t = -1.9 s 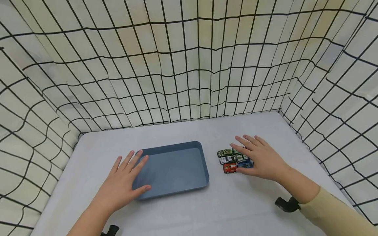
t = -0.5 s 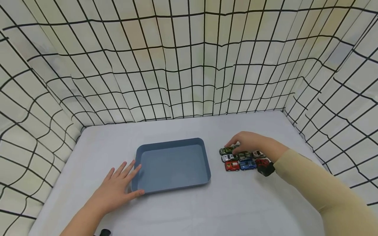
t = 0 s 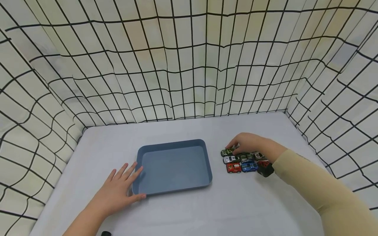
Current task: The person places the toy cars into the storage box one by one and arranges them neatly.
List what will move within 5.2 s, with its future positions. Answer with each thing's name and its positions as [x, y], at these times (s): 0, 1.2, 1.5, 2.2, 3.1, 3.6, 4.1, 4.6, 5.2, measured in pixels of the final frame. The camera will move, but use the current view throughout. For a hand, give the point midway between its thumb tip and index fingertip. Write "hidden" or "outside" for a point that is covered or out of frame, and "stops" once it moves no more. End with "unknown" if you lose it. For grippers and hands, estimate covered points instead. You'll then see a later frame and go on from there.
green camouflage toy car: [228, 152] [227, 148] [223, 148] [200, 155] [161, 172] [156, 183] stops
right hand: [222, 152] [219, 147] [216, 147] [193, 155] [155, 171] [149, 181] [146, 180] [150, 175] [186, 157]

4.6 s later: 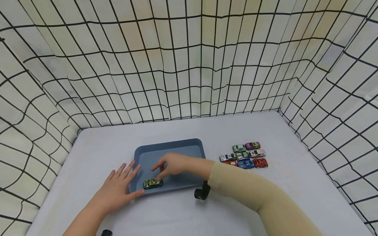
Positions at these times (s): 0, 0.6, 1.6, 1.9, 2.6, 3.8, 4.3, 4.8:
white and black toy police car: [228, 157] [228, 157] [228, 157] [228, 156] [226, 157] [203, 149] [176, 156] [158, 166]
right hand: [148, 175] [184, 156] [221, 152] [221, 155] [220, 157] [196, 150] [171, 155] [153, 164]

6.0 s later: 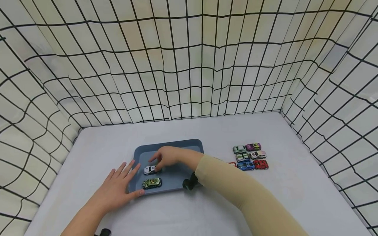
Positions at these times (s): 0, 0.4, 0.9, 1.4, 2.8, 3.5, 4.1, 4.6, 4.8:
orange-red toy car with white markings: [232, 164] [232, 164] [232, 164] [232, 164] [229, 167] [228, 163] [216, 150] [195, 151] [187, 152]
right hand: [145, 166] [146, 164] [157, 159] [186, 155] [222, 166] [221, 163] [208, 151] [188, 150] [180, 152]

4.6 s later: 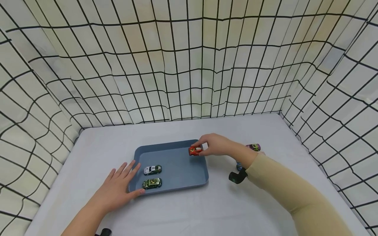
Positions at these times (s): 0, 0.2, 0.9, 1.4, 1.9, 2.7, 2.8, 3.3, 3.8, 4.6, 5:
orange-red toy car with white markings: [196, 151] [188, 152] [161, 155] [156, 158] stops
right hand: [188, 151] [180, 152] [154, 156] [149, 158] [146, 158] [146, 156] [148, 155] [161, 151] [187, 148] [232, 147] [232, 147]

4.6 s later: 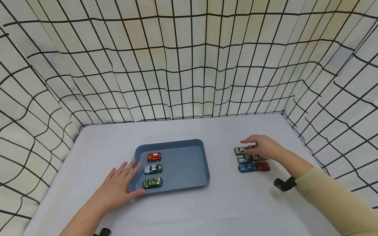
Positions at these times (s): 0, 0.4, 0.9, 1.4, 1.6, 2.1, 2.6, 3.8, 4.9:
mint green toy car: [240, 150] [240, 150] [241, 150] [240, 150] [240, 150] [234, 148] [224, 147] [190, 163] [175, 180]
right hand: [234, 147] [234, 147] [232, 149] [232, 150] [231, 149] [226, 146] [216, 146] [181, 163] [166, 179]

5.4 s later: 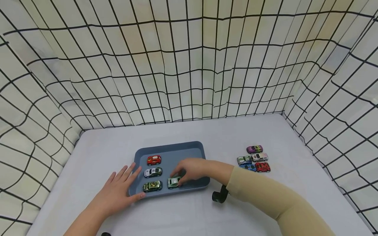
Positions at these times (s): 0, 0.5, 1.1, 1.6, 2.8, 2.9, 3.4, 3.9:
right hand: [167, 181] [168, 181] [170, 175] [186, 167] [236, 159] [236, 159] [235, 160] [233, 158]

